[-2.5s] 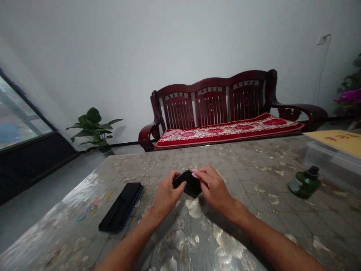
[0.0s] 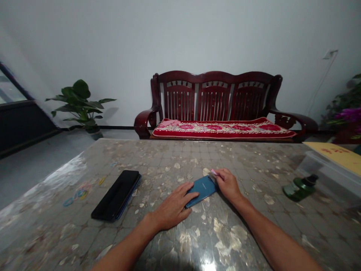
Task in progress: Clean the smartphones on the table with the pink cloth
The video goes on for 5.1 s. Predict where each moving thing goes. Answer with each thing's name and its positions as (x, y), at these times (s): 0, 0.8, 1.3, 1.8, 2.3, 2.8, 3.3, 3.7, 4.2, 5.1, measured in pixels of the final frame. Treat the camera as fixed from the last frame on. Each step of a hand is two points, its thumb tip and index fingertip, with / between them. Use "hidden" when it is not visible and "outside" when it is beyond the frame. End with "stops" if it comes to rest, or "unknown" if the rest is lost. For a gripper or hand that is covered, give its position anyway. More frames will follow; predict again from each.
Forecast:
small pink cloth: (214, 172) (208, 179) (208, 182) (206, 183) (203, 180) (200, 180) (198, 184) (199, 189) (203, 187) (204, 189)
left hand: (188, 210)/(199, 196) (185, 203)/(187, 185) (185, 202)/(186, 185) (184, 203)/(185, 184) (188, 203)/(188, 183) stops
right hand: (216, 176)/(210, 173) (215, 181)/(204, 179) (215, 185)/(205, 184) (215, 186)/(204, 184) (208, 183)/(200, 183) (205, 184)/(197, 184) (204, 185)/(197, 186) (205, 189)/(197, 190) (208, 190)/(200, 191) (209, 190)/(201, 191)

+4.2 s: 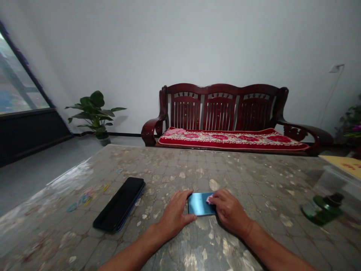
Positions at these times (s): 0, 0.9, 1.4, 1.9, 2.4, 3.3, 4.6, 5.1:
blue smartphone: (205, 204) (205, 203) (205, 204) (205, 204) (205, 203) (205, 204) (203, 201) (214, 198)
small pink cloth: (210, 199) (211, 202) (212, 201) (211, 200) (210, 202) (210, 202) (211, 197) (223, 197)
left hand: (192, 216)/(193, 193) (193, 216)/(194, 193) (192, 216)/(194, 193) (193, 216)/(193, 193) (193, 216)/(194, 193) (194, 215)/(194, 193) (191, 213)/(191, 191) (201, 208)/(202, 187)
right hand: (216, 204)/(207, 204) (217, 204)/(208, 204) (217, 203)/(209, 203) (217, 204)/(209, 203) (216, 206)/(207, 205) (216, 206)/(207, 205) (219, 200)/(209, 199) (231, 200)/(220, 199)

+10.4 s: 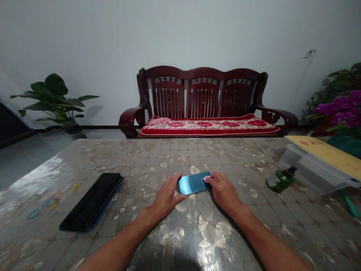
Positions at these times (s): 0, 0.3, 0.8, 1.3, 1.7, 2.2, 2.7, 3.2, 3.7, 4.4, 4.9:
small pink cloth: (206, 179) (199, 185) (205, 180) (204, 180) (203, 179) (206, 179) (206, 180) (205, 180) (208, 179) (206, 180) (202, 181)
right hand: (211, 183)/(203, 181) (204, 189)/(198, 186) (208, 183)/(202, 182) (208, 182)/(202, 181) (207, 181)/(201, 180) (210, 183)/(203, 182) (209, 183)/(203, 182) (210, 183)/(204, 183) (213, 183)/(205, 181) (213, 184)/(205, 182) (210, 184)/(201, 182)

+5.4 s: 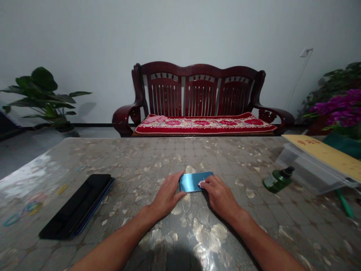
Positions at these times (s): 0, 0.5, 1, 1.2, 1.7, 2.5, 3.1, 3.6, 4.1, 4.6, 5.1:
small pink cloth: (201, 184) (202, 185) (201, 185) (201, 183) (199, 184) (207, 174) (195, 176) (184, 178) (182, 180) (185, 186) (198, 181)
right hand: (208, 187)/(200, 185) (208, 189)/(200, 187) (205, 188)/(198, 186) (206, 187)/(198, 186) (204, 187)/(196, 185) (211, 179)/(203, 177) (200, 178)/(194, 178) (188, 180)/(183, 180) (185, 182)/(180, 183) (189, 187)/(183, 188) (202, 184)/(195, 185)

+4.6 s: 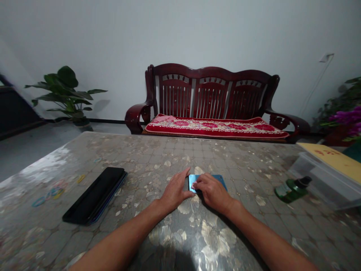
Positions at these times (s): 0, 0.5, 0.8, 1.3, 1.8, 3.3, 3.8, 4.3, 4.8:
blue smartphone: (206, 184) (206, 183) (206, 183) (206, 183) (205, 183) (203, 178) (202, 177) (201, 174) (204, 173)
small pink cloth: (193, 186) (207, 182) (210, 184) (219, 180) (219, 181) (216, 171) (213, 171) (214, 167) (222, 167)
left hand: (191, 194)/(190, 169) (191, 194)/(190, 169) (191, 192)/(191, 170) (190, 192)/(191, 172) (190, 192)/(193, 178) (193, 181)/(193, 180) (194, 182)/(194, 180) (190, 178)/(193, 176) (190, 180)/(191, 178)
right hand: (197, 188)/(191, 188) (211, 186)/(203, 187) (217, 186)/(208, 187) (227, 184)/(217, 184) (228, 186)/(217, 186) (224, 177)/(213, 172) (218, 178)/(209, 172) (217, 174)/(209, 168) (223, 169)/(218, 166)

